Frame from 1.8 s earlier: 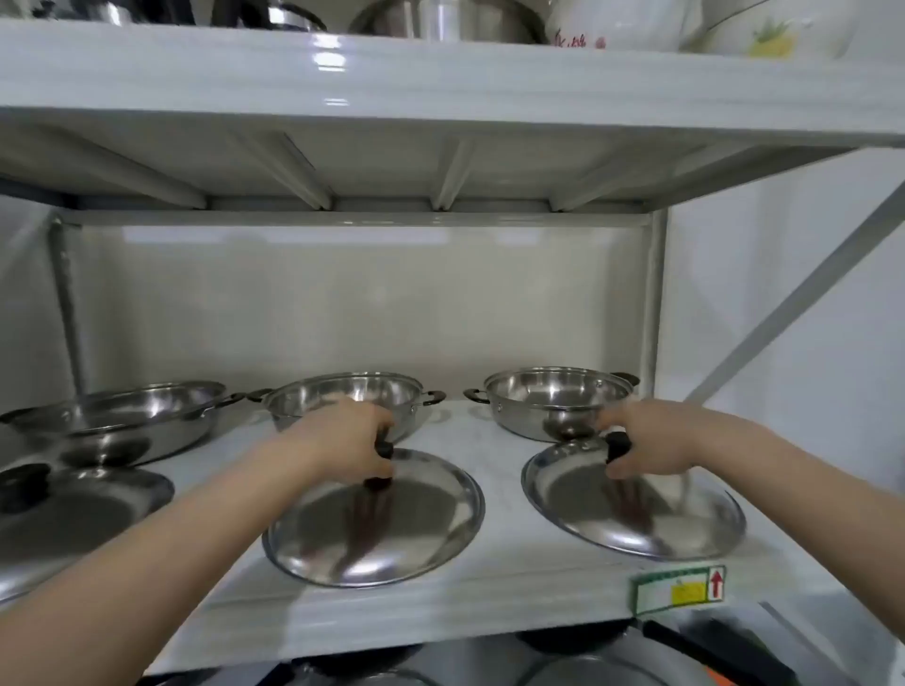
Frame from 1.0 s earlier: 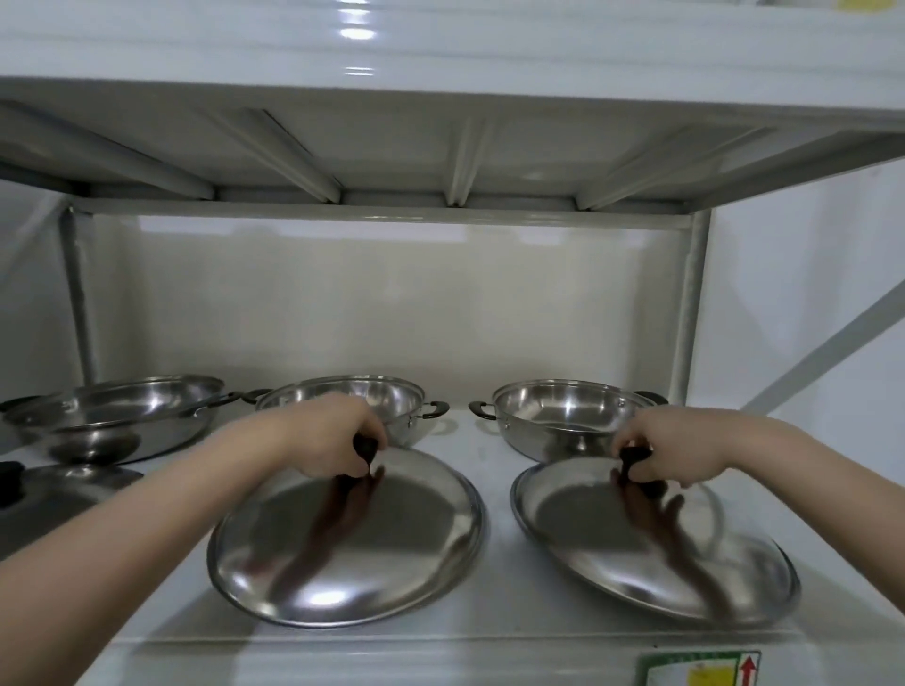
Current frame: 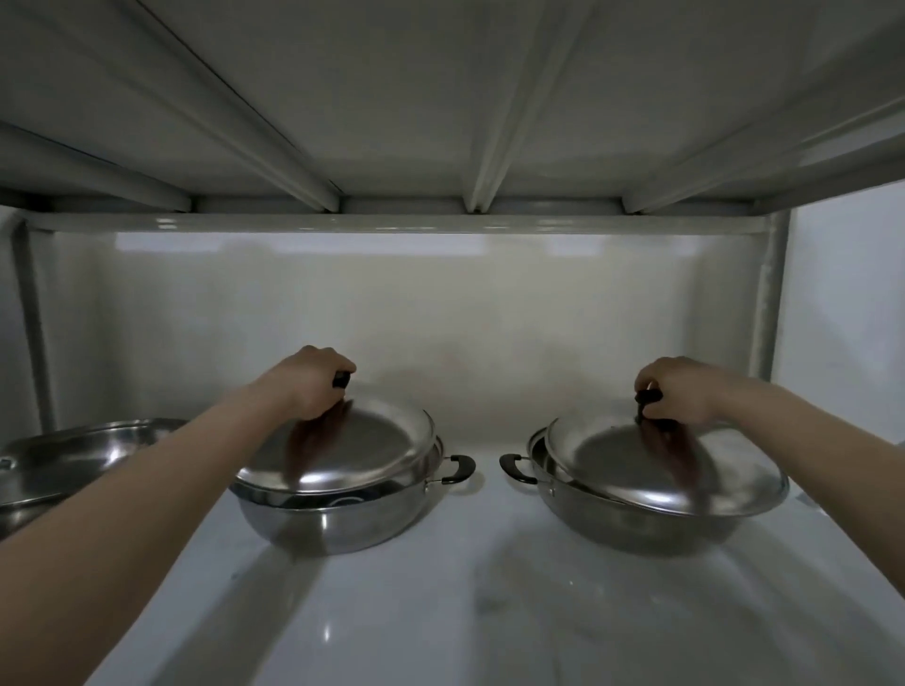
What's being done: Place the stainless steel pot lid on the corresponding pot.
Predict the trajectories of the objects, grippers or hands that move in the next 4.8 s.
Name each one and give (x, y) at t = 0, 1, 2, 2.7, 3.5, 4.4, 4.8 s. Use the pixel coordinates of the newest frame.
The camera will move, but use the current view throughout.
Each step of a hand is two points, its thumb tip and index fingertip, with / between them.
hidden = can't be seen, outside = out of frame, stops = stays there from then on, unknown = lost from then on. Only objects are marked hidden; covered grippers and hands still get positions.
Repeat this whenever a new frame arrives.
stainless steel lid with black knob: (337, 444) (347, 461) (348, 461) (338, 459) stops
stainless steel lid with black knob: (665, 458) (651, 462) (643, 464) (631, 435) stops
stainless steel lid with black knob: (55, 617) (55, 617) (55, 617) (55, 617) (55, 617) (55, 617) (25, 671)
left hand: (339, 383)/(352, 358) (350, 408)/(358, 384) (349, 409)/(359, 385) (340, 411)/(352, 356) outside outside outside
right hand: (643, 405)/(636, 387) (624, 413)/(620, 397) (620, 416)/(617, 400) (537, 434)/(530, 368) outside/(194, 609) outside (53, 475)/(110, 490)

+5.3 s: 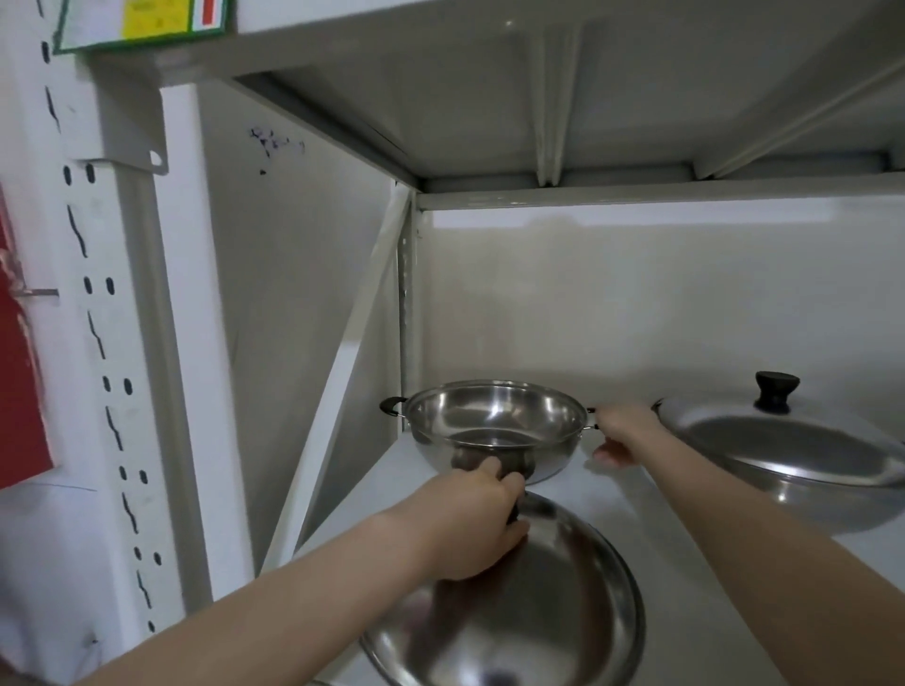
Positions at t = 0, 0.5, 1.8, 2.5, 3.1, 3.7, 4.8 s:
stainless steel lid with black knob: (502, 601) (513, 601) (496, 414) stops
left hand: (528, 517)/(512, 491) (539, 508)/(526, 485) (512, 362)/(505, 357) (510, 371)/(504, 369) (509, 372)/(506, 370) (509, 368)/(501, 337) (479, 550)/(477, 420)
right hand: (604, 420)/(606, 450) (613, 430)/(600, 448) (607, 433)/(599, 456) (607, 435)/(595, 457) (609, 435)/(597, 453) (608, 427)/(600, 446) (690, 547)/(655, 417)

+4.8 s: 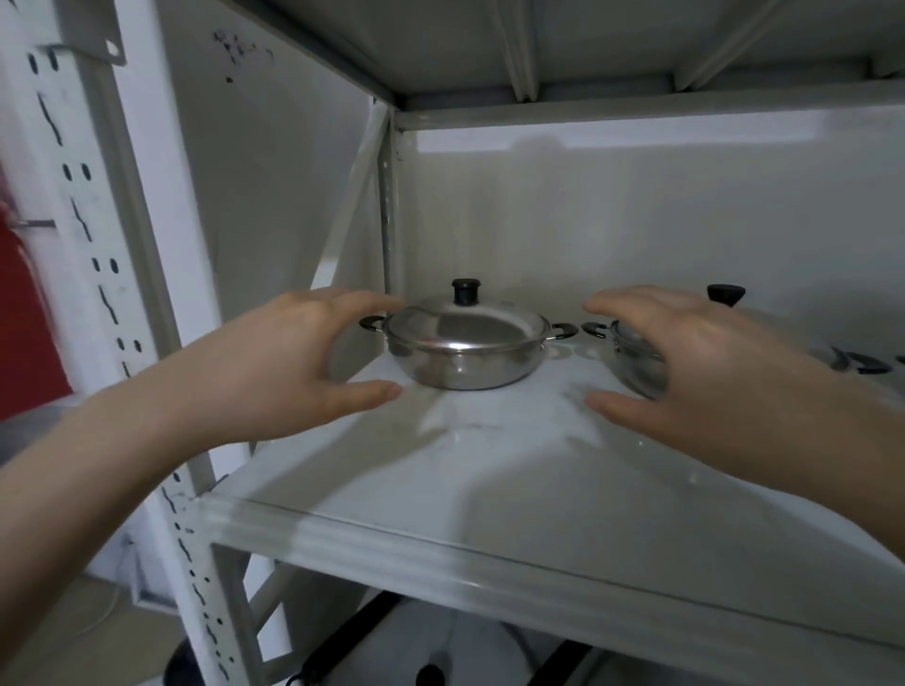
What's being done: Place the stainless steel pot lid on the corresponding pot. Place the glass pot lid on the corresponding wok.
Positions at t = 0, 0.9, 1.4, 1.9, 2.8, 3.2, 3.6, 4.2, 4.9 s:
glass lid with brown knob: (436, 659) (436, 659) (436, 659) (436, 659) outside outside outside outside (500, 504)
left hand: (408, 391)/(416, 297) outside/(255, 651) outside/(328, 685) (368, 656)/(358, 596) (377, 627)/(365, 615) (373, 625)/(375, 611) unknown
right hand: (578, 387)/(564, 290) outside/(469, 677) outside outside/(419, 678) (415, 676)/(432, 679) outside outside outside (459, 501)/(476, 515)

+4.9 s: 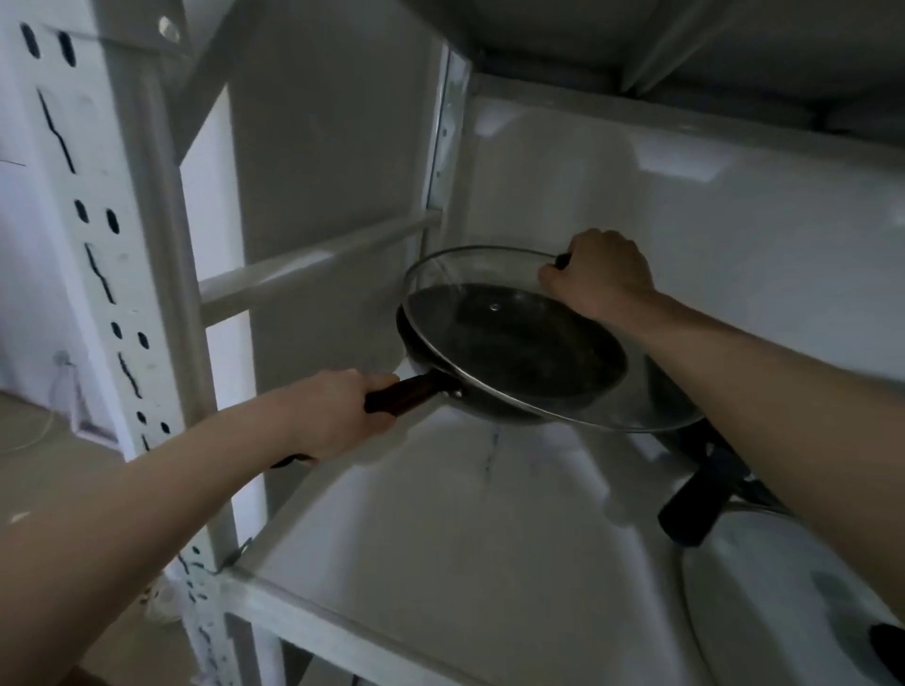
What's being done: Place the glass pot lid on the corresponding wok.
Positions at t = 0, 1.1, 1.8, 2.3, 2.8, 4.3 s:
glass lid with brown knob: (552, 339) (509, 344) (507, 343) (507, 342) (506, 341) (541, 342)
left hand: (396, 410)/(408, 398) (401, 406)/(418, 366) (400, 412)/(419, 375) (401, 412)/(419, 382) (401, 412)/(415, 371) (818, 510)/(770, 431)
right hand: (547, 266)/(577, 281) (502, 294)/(525, 298) (500, 291)/(522, 300) (502, 289)/(518, 289) (506, 299)/(525, 287) outside

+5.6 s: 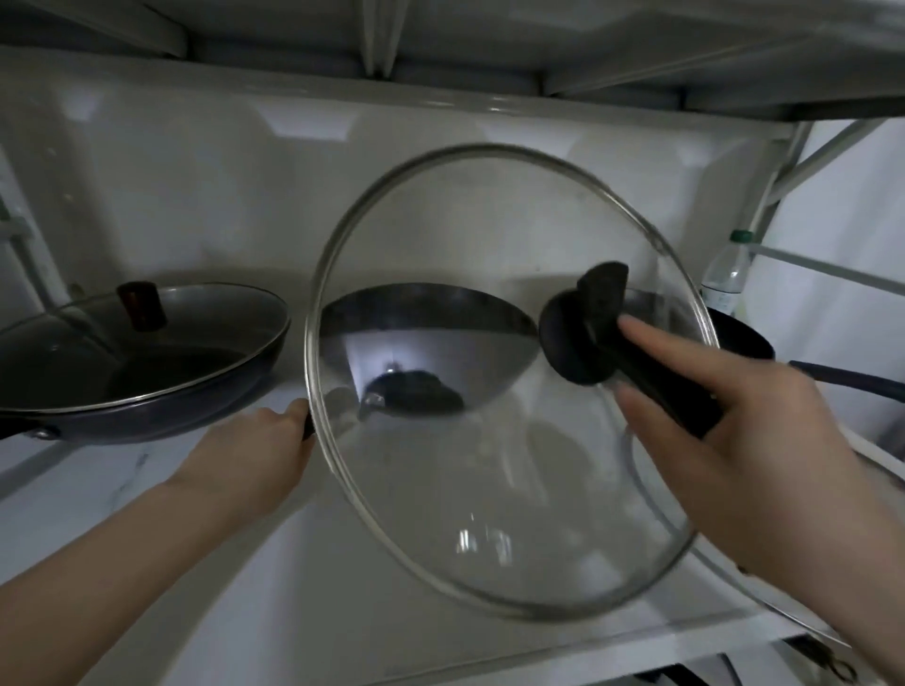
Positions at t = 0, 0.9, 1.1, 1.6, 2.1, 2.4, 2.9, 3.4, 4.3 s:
glass lid with black handle: (512, 379) (427, 326) (432, 330) (430, 337) (430, 337) (428, 336) (430, 324) stops
left hand: (319, 425)/(308, 422) (299, 424)/(298, 412) (305, 422)/(298, 410) (308, 423)/(300, 414) (308, 425)/(301, 415) (311, 424)/(301, 416) (329, 415)/(312, 381) (451, 417)/(420, 312) outside/(841, 392)
right hand: (614, 402)/(581, 317) (429, 290)/(438, 285) (434, 298)/(443, 288) (434, 302)/(444, 291) (433, 300)/(442, 295) (431, 283)/(448, 290) (528, 363)/(535, 297) (686, 443)/(697, 336) outside

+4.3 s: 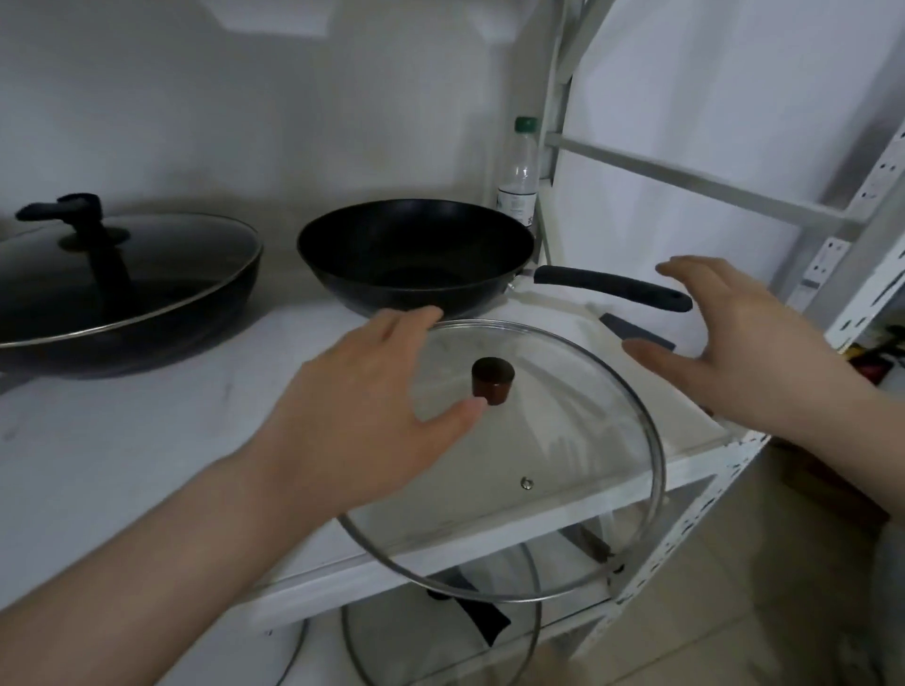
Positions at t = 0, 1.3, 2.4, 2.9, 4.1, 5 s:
glass lid with brown knob: (495, 453) (482, 479) (420, 220) (415, 245) (419, 250) (462, 229)
left hand: (495, 392)/(449, 296) (487, 426)/(471, 444) (451, 157)/(431, 157) (444, 192)/(432, 191) (432, 202)/(428, 181) (438, 263)/(416, 197)
right hand: (623, 340)/(655, 260) (597, 289)/(627, 296) (593, 279)/(626, 295) (596, 281)/(630, 294) (592, 280)/(615, 298) (575, 292)/(583, 225)

